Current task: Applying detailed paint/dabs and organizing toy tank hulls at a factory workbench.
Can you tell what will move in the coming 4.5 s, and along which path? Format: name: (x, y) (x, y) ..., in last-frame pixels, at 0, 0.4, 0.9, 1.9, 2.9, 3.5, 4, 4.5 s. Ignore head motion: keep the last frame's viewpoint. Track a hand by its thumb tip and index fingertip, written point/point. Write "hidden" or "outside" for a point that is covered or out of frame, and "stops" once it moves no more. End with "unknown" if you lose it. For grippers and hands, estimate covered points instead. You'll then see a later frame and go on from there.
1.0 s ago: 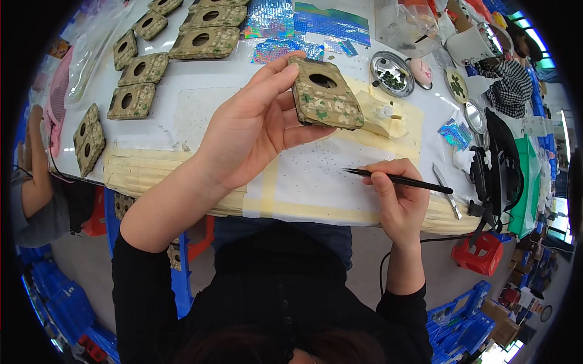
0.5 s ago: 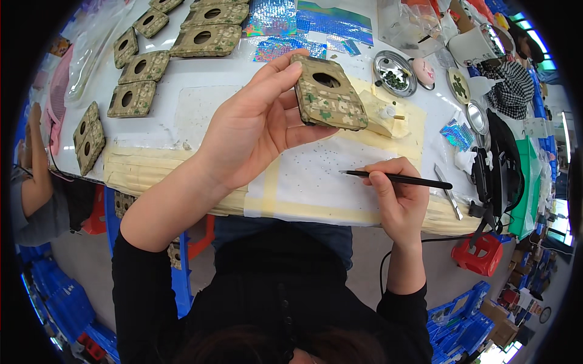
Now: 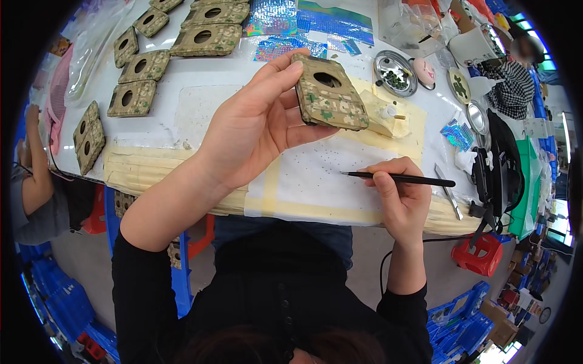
black tweezers: (401, 177) (407, 180) (397, 184) (390, 178) (392, 176) (417, 175) (458, 118) (445, 118)
right hand: (373, 175)/(372, 172) (386, 173)/(383, 166) (366, 178)/(367, 173) (357, 175)/(358, 169) (363, 172)/(362, 170) (395, 168)/(392, 164) (414, 108)/(404, 102) (387, 109)/(385, 99)

